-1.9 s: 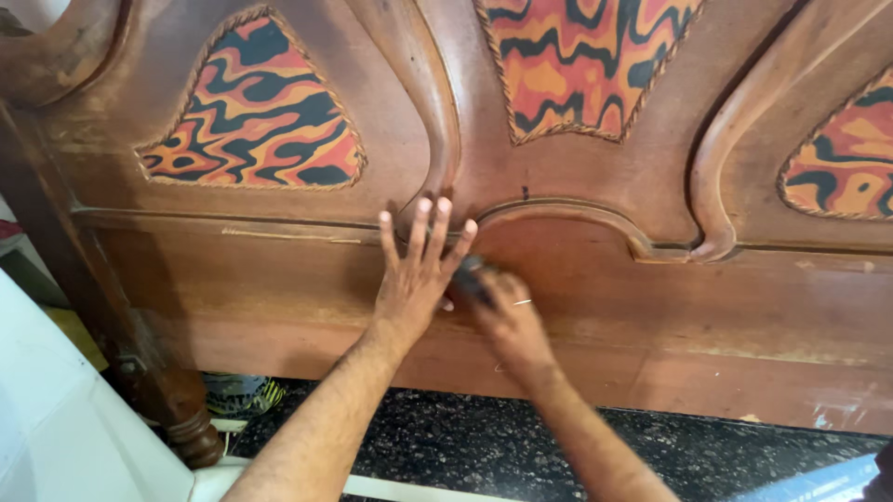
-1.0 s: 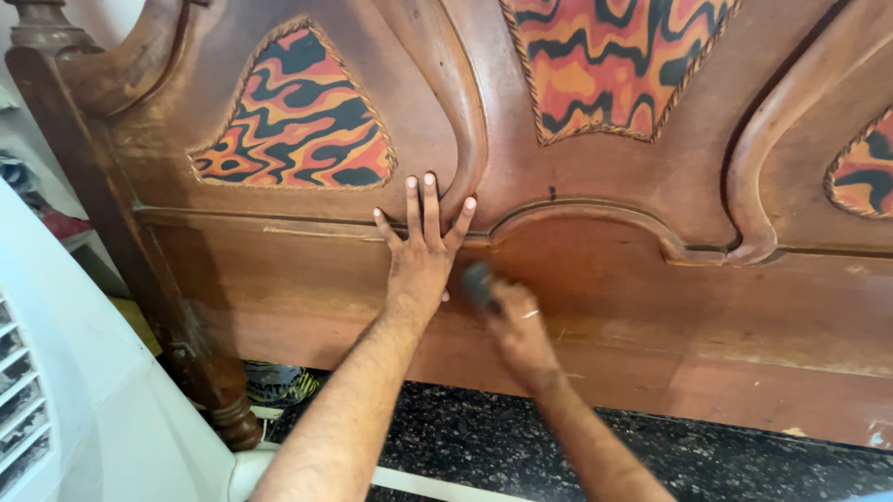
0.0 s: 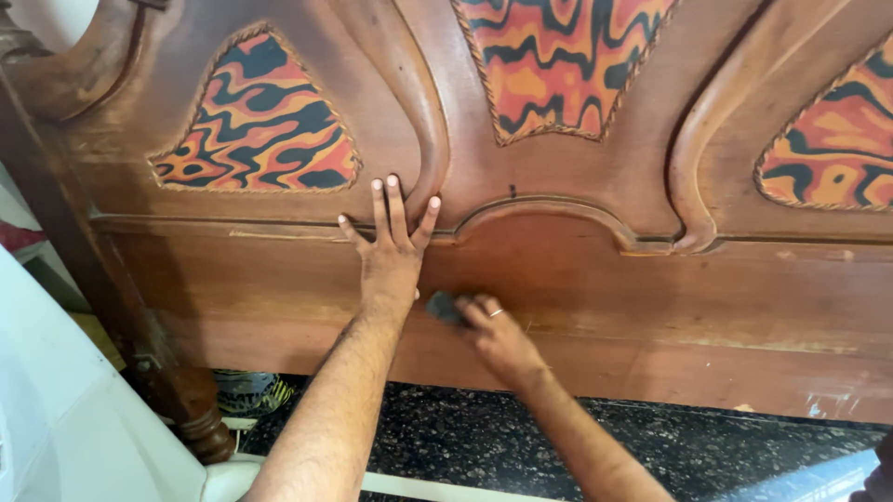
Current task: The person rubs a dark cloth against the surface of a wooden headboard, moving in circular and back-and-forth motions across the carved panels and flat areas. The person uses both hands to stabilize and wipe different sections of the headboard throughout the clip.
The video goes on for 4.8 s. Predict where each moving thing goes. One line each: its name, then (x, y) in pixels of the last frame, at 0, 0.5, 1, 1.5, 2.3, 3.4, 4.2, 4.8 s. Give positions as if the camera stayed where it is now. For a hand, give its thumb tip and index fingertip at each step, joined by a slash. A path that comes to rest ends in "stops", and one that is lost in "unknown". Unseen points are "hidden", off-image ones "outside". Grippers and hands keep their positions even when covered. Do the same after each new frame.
dark grey cloth: (445, 307) (572, 239) (454, 318) (581, 238) (574, 268) (593, 298) (689, 272) (800, 293)
left hand: (417, 290)/(434, 193) (413, 277)/(437, 193) (418, 288)/(436, 192) (414, 275)/(438, 192) (416, 285)/(436, 191) (421, 282)/(440, 187) (542, 263)/(599, 222) (534, 255)/(601, 220)
right hand: (473, 336)/(455, 319) (587, 273)/(567, 247) (489, 344)/(464, 326) (594, 271)/(576, 243) (598, 308)/(580, 277) (588, 329)/(601, 303) (646, 298)/(688, 276) (773, 316)/(796, 299)

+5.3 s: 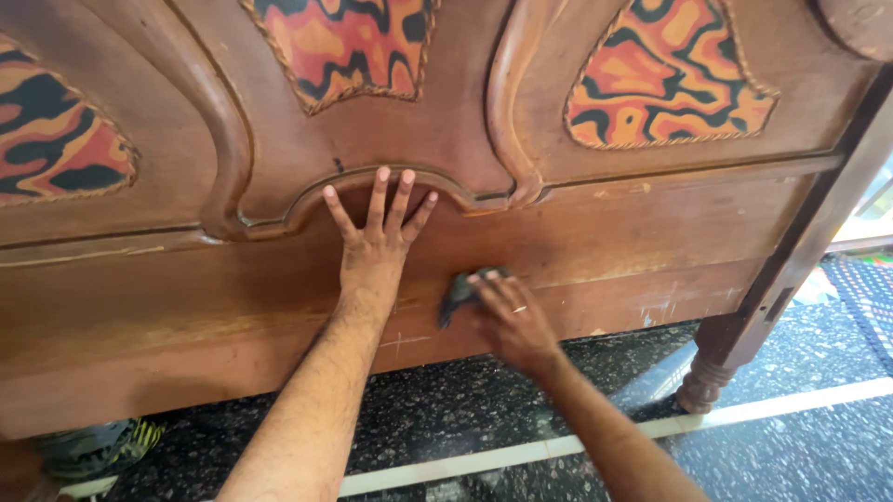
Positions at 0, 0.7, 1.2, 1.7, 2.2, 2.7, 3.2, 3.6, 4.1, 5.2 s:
dark grey cloth: (467, 290) (560, 265) (478, 247) (601, 225) (483, 259) (615, 264) (517, 272) (479, 282) (595, 265) (554, 235)
right hand: (478, 326)/(476, 306) (524, 300)/(553, 275) (482, 261)/(488, 244) (602, 226)/(633, 218) (501, 271)/(482, 250) (616, 267)/(637, 248) (531, 279)/(518, 260) (496, 298)/(483, 282) (612, 267)/(607, 253) (569, 242)/(568, 221)

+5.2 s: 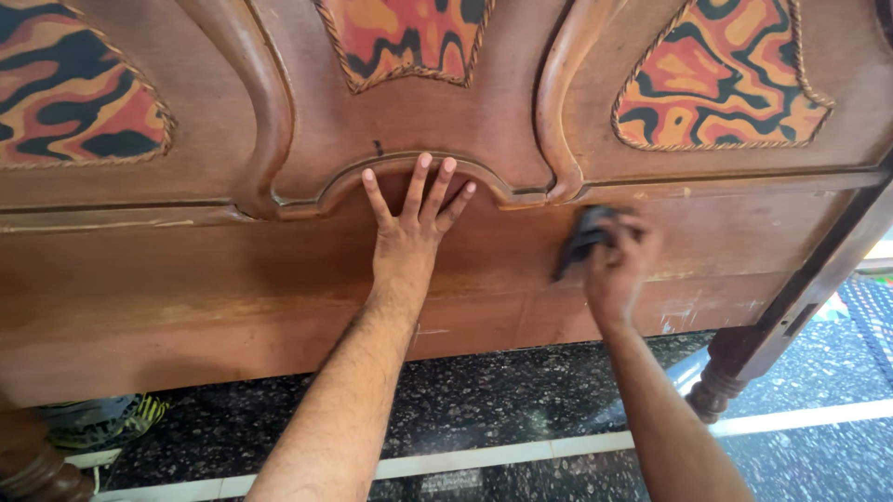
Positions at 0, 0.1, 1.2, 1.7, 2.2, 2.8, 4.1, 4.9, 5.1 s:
dark grey cloth: (586, 236) (610, 236) (588, 258) (569, 242) (558, 240) (598, 237) (563, 270) (526, 275) (533, 271)
right hand: (601, 243)/(602, 221) (624, 240)/(633, 215) (596, 268)/(594, 249) (591, 253)/(593, 227) (546, 264)/(559, 239) (598, 242)/(605, 231) (552, 275)/(573, 261) (543, 288)/(538, 269) (534, 282)/(536, 262)

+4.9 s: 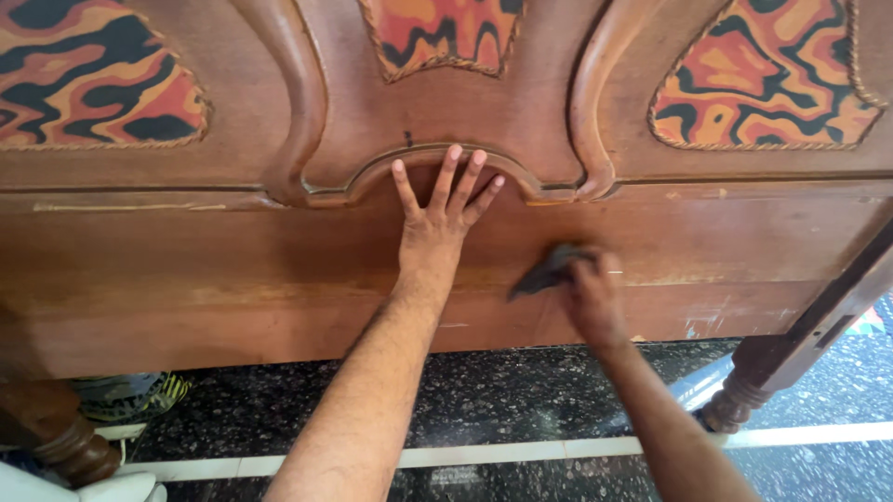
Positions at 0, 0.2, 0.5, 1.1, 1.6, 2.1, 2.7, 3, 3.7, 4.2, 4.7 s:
dark grey cloth: (551, 268) (559, 264) (459, 286) (530, 246) (507, 288) (573, 139) outside outside outside outside outside
left hand: (437, 213)/(505, 171) (431, 214)/(503, 173) (432, 216)/(501, 175) (473, 249)/(505, 158) (492, 120)/(466, 22) (496, 133)/(470, 33) (495, 131)/(466, 27) (494, 133)/(464, 30) (498, 143)/(467, 36) stops
right hand: (568, 282)/(564, 262) (559, 276)/(562, 255) (469, 312)/(459, 290) (543, 268)/(530, 245) (524, 305)/(507, 281) (556, 162)/(568, 126) outside outside outside outside outside

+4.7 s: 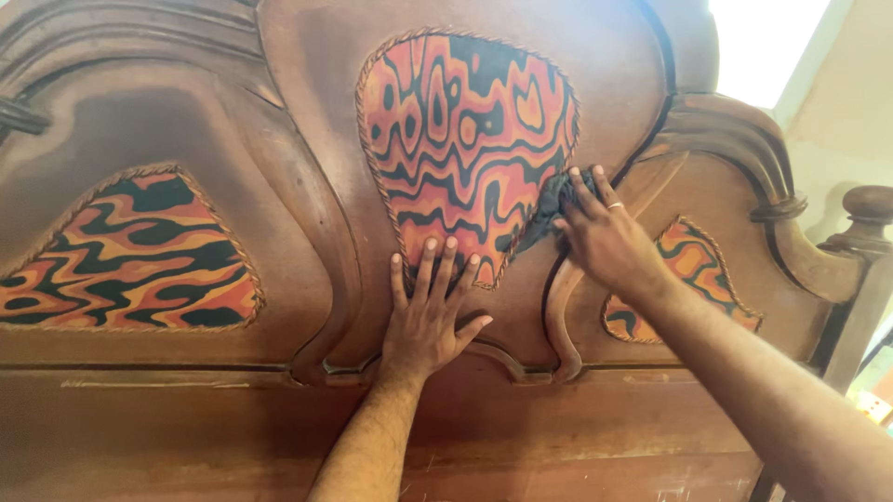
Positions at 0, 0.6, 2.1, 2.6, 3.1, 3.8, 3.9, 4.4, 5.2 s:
dark grey cloth: (554, 206) (589, 91) (577, 189) (572, 195) (585, 162) (544, 233) (547, 204) (500, 310) (591, 193)
left hand: (492, 318)/(475, 253) (494, 314)/(475, 249) (491, 310)/(476, 249) (491, 310)/(476, 248) (491, 311)/(476, 249) (490, 312)/(474, 252) (486, 308)/(475, 251) (470, 297)/(473, 250) (471, 297)/(474, 248)
right hand: (558, 233)/(566, 199) (601, 79)/(594, 40) (596, 188)/(578, 166) (596, 204)/(575, 177) (600, 176)/(591, 153) (564, 248)/(544, 222) (571, 225)/(549, 193) (528, 336)/(495, 311) (610, 205)/(593, 176)

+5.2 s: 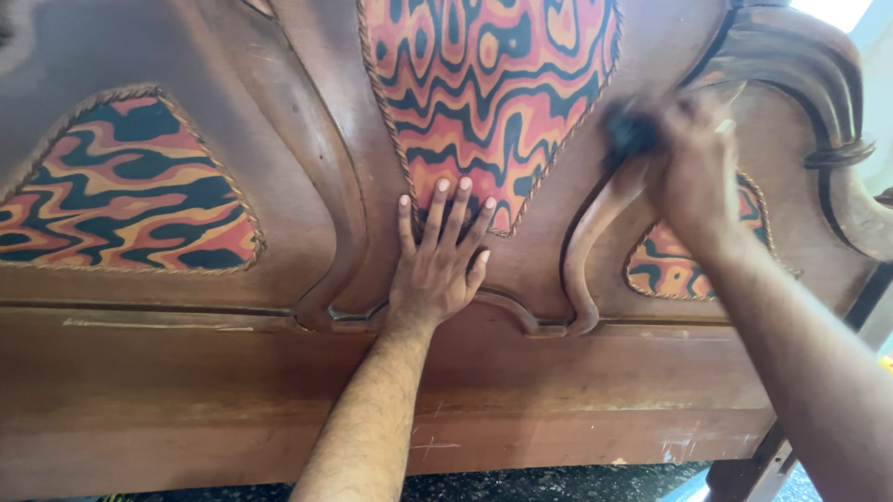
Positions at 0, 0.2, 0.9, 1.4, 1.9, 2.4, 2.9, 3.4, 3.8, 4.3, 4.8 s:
dark grey cloth: (631, 132) (638, 111) (735, 62) (645, 160) (566, 274) (543, 304) (533, 338) (519, 295) (520, 122) (557, 72) (557, 73)
right hand: (653, 148)/(635, 111) (648, 136)/(635, 95) (745, 81)/(758, 23) (664, 194)/(658, 137) (586, 311)/(553, 269) (573, 340)/(530, 311) (557, 361)/(525, 351) (538, 324)/(504, 297) (530, 157)/(509, 110) (563, 91)/(539, 44) (563, 102)/(537, 58)

